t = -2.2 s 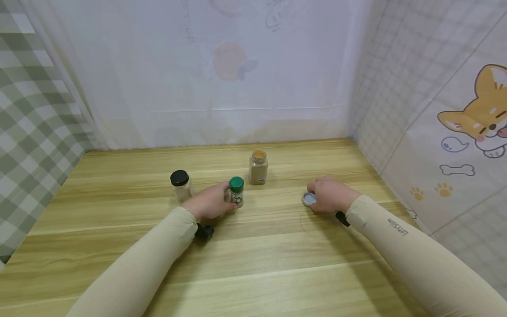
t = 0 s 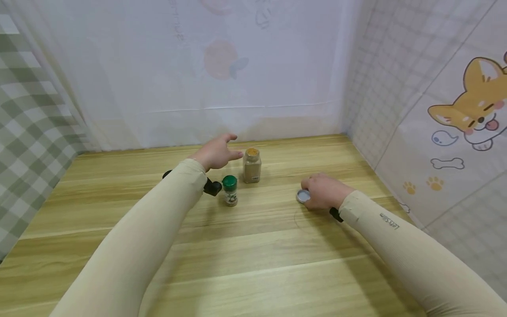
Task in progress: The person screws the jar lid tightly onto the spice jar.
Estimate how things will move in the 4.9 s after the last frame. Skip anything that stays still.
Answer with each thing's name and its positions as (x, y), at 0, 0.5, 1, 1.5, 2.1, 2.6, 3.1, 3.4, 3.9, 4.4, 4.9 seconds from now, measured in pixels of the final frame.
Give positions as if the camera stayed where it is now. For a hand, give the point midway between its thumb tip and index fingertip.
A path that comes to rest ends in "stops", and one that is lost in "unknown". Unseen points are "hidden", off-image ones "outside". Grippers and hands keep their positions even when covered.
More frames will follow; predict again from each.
round silver metal jar lid: (303, 195) (303, 196) (304, 196) (304, 196) (304, 195) (303, 196) (303, 196) (303, 196) (302, 194) (293, 175) (276, 159)
left hand: (244, 144) (248, 155) (253, 160) (255, 163) (256, 165) stops
right hand: (313, 200) (313, 201) (313, 200) (313, 201) (314, 201) (314, 200) (313, 201) (312, 201) (311, 198) (300, 180) (285, 165)

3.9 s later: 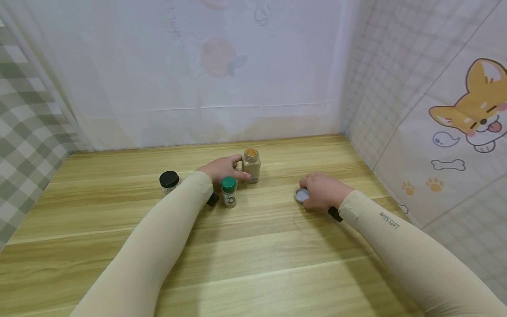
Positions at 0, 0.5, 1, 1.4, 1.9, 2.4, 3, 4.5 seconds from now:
round silver metal jar lid: (302, 195) (293, 175) (275, 159) (267, 154) (264, 152) (264, 149) (261, 147) (252, 151)
right hand: (311, 200) (300, 181) (285, 165) (278, 160) (274, 156) (273, 153) (268, 151) (257, 153)

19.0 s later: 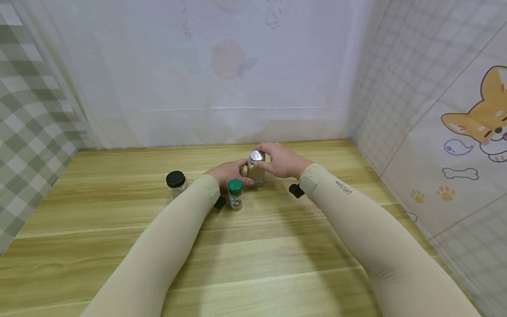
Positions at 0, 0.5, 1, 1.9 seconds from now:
left hand: (259, 172) (258, 173) (258, 174) (251, 165)

